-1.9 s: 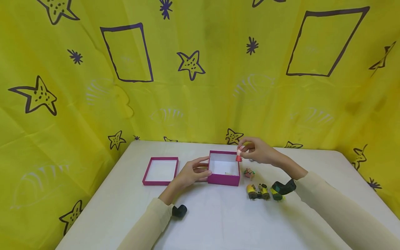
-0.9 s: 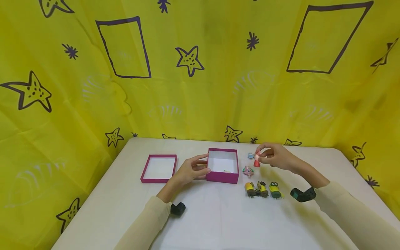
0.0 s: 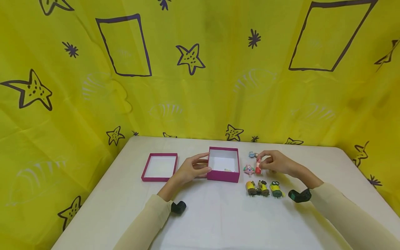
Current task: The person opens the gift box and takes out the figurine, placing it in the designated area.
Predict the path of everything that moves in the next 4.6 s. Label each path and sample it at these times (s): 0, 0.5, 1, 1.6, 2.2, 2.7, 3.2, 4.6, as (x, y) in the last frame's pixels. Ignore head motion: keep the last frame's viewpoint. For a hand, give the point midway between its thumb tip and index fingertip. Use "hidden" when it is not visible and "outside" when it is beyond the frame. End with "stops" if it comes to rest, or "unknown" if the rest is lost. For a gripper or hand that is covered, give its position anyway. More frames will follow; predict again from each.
right hand: (261, 164) (259, 166) (259, 166) (259, 167) (261, 167) (262, 163) (259, 160) (236, 156)

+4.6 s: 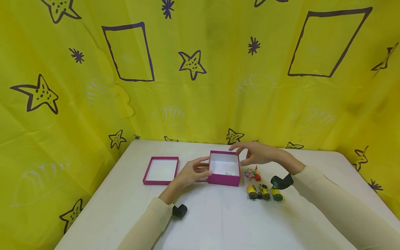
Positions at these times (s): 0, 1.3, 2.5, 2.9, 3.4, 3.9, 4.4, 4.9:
small pale cream figurine: (228, 174) hidden hidden (226, 167) (226, 161) (229, 159) (242, 158) (260, 159)
right hand: (237, 159) (230, 176) (231, 175) (229, 170) (228, 164) (231, 162) (244, 161) (262, 162)

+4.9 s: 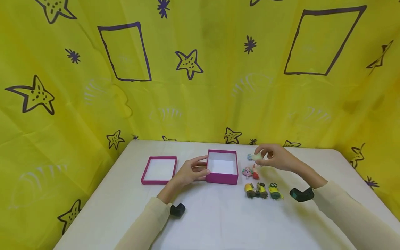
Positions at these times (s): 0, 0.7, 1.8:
small pale cream figurine: (258, 158) (267, 163) (264, 172)
right hand: (259, 161) (268, 164) (265, 172)

